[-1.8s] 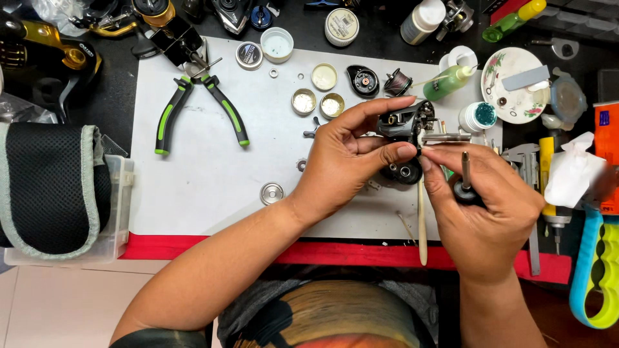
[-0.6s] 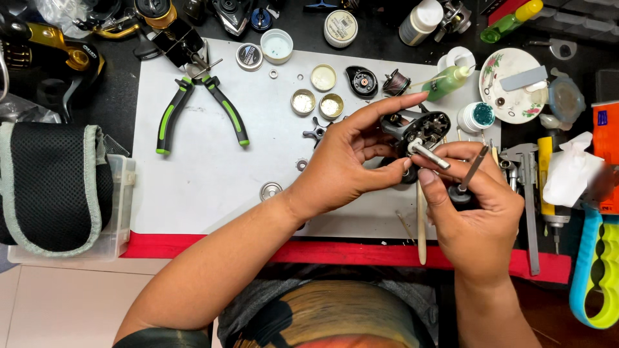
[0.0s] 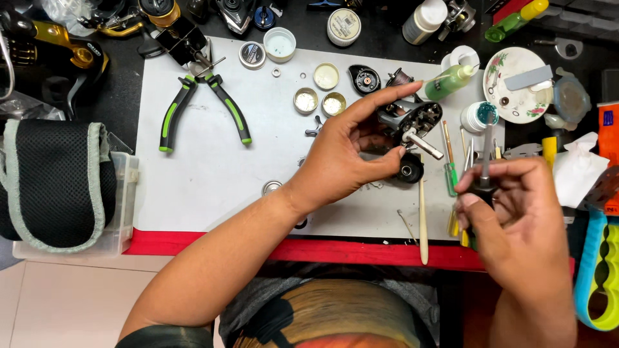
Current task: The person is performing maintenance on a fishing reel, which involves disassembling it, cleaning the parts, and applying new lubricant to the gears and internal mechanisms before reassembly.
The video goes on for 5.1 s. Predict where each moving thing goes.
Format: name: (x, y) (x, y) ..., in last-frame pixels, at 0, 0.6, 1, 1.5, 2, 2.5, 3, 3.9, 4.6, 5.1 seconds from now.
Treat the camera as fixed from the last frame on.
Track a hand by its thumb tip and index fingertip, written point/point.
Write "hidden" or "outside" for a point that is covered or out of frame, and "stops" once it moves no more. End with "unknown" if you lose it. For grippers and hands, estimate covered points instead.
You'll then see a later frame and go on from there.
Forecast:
black baitcasting reel frame with shaft: (410, 124) (416, 128) (416, 128) (416, 130) (417, 129) (420, 134) (433, 153) stops
screwdriver with black and green handle: (482, 189) (481, 214) (477, 212) (477, 210) (480, 211) (479, 213) (462, 225) (463, 222) (451, 225) (458, 221)
left hand: (402, 153)/(418, 87) (408, 155)/(426, 96) (406, 156)/(426, 98) (402, 158)/(424, 98) (405, 160)/(425, 96) (412, 166)/(436, 103) (423, 181)/(456, 135) stops
right hand: (463, 201)/(487, 180) (472, 218)/(492, 208) (468, 215)/(488, 204) (472, 215)/(487, 211) (475, 214)/(487, 204) (472, 218)/(487, 204) (466, 231)/(468, 217) (449, 231)/(463, 220) (456, 226)/(438, 199) (443, 230)/(454, 216)

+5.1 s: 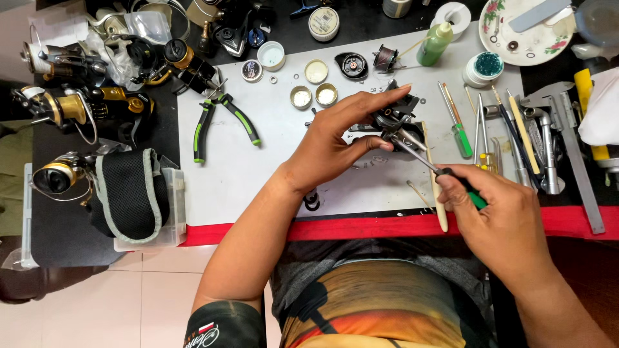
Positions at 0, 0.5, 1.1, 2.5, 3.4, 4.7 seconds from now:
black baitcasting reel frame with shaft: (394, 115) (394, 115) (395, 116) (392, 120) (392, 119) (322, 54)
screwdriver with black and green handle: (449, 177) (445, 184) (444, 186) (445, 189) (448, 190) (452, 171)
left hand: (395, 144)/(404, 92) (396, 146)/(404, 89) (396, 146)/(405, 91) (393, 150)/(403, 100) (391, 150)/(399, 108) (287, 58)/(306, 44)
right hand: (434, 187)/(446, 173) (424, 201)/(453, 174) (432, 194)/(443, 171) (437, 198)/(445, 178) (437, 203)/(456, 188) (440, 126)/(445, 120)

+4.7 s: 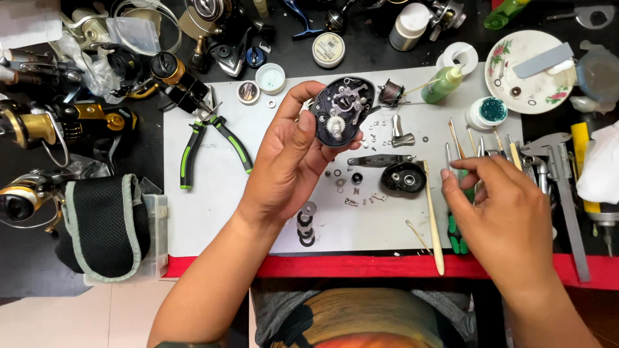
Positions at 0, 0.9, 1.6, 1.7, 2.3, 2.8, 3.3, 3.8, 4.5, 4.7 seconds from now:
black baitcasting reel frame with shaft: (341, 110) (365, 149) (439, 192) (441, 193) (332, 99) (263, 72) (248, 73) (247, 76) (264, 76) (293, 90)
small wooden-handled paintbrush: (456, 139) (456, 139) (459, 142) (454, 144) (439, 140) (348, 122) (309, 120) (299, 124) (394, 104) (431, 103)
left hand: (304, 117)/(322, 93) (355, 171)/(367, 116) (433, 204)/(438, 158) (437, 206)/(438, 159) (317, 110)/(330, 67) (235, 76)/(256, 44) (225, 80)/(233, 55) (230, 78)/(237, 55) (239, 85)/(253, 57) (266, 89)/(289, 60)
right hand: (450, 179)/(454, 173) (430, 241)/(437, 228) (478, 159)/(479, 157) (467, 154)/(474, 157) (451, 150)/(449, 133) (338, 123)/(333, 116) (299, 122)/(296, 116) (289, 127)/(288, 121) (384, 99)/(384, 95) (432, 94)/(432, 89)

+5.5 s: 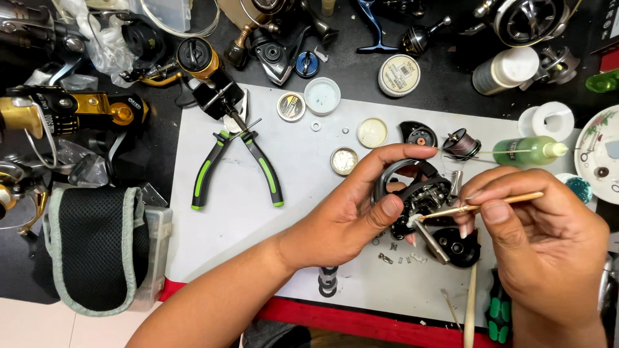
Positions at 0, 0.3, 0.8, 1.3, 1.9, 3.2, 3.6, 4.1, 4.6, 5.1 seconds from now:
black baitcasting reel frame with shaft: (414, 196) (414, 198) (414, 198) (415, 194) (383, 157) (297, 100) (362, 144) (412, 178) (412, 179) (418, 189)
small wooden-handled paintbrush: (479, 206) (479, 205) (472, 209) (496, 212) (512, 212) (341, 167) (514, 199) (504, 205) (498, 210) (505, 212)
left hand: (396, 202)/(427, 151) (398, 202)/(430, 151) (401, 203)/(430, 155) (397, 203)/(419, 149) (372, 176)/(386, 122) (264, 125)/(289, 74) (339, 156)/(369, 96) (392, 185)/(421, 150) (393, 183)/(422, 149) (396, 198)/(433, 142)
right hand: (489, 199)/(480, 201) (488, 197)/(480, 199) (479, 205)/(472, 204) (504, 204)/(497, 207) (511, 209)/(508, 207) (341, 172)/(340, 162) (511, 205)/(512, 192) (504, 207)/(502, 201) (499, 204)/(495, 203) (498, 206)/(496, 205)

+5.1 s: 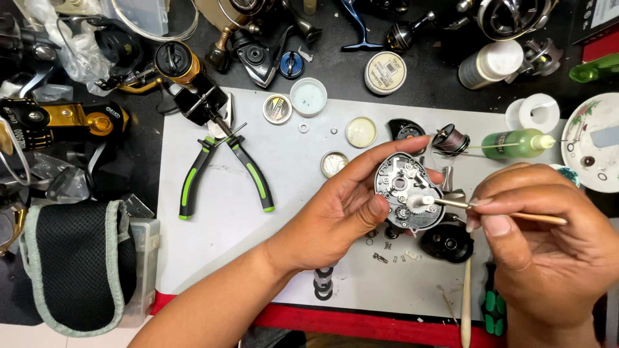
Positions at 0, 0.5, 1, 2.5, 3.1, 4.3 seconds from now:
black baitcasting reel frame with shaft: (408, 191) (314, 123) (302, 123) (318, 143) (428, 228) (416, 219)
small wooden-handled paintbrush: (497, 211) (403, 192) hidden (466, 176) (525, 228) (501, 241)
left hand: (386, 203)/(422, 142) (327, 155)/(286, 71) (326, 155)/(282, 81) (338, 182)/(295, 100) (439, 260)/(405, 208) (430, 246)/(392, 199)
right hand: (489, 204)/(487, 204) (398, 194)/(394, 184) (343, 184)/(333, 177) (464, 177)/(462, 169) (526, 226)/(517, 224) (503, 245)/(500, 236)

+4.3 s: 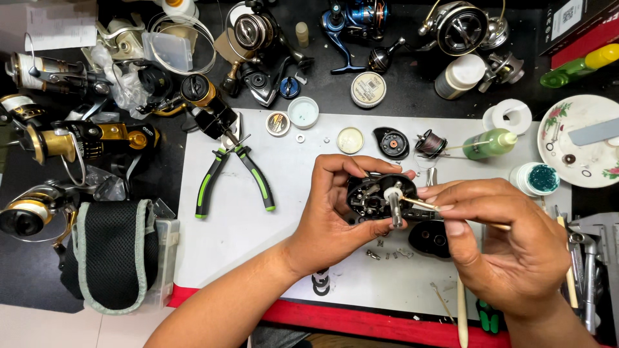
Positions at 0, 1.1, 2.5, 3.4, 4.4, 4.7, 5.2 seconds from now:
black baitcasting reel frame with shaft: (381, 197) (391, 195) (394, 201) stops
small wooden-handled paintbrush: (453, 213) (476, 198) (467, 192) (454, 188) (454, 188) (456, 182) (459, 181)
left hand: (395, 220)/(360, 181) (398, 229)/(375, 175) (400, 231)/(392, 180) (401, 233)/(390, 181) unknown
right hand: (454, 215)/(452, 209) (493, 200)/(492, 195) (424, 216)/(443, 192) (419, 210)/(434, 202) (419, 208)/(435, 203) (417, 213)/(431, 194) (421, 215)/(433, 190)

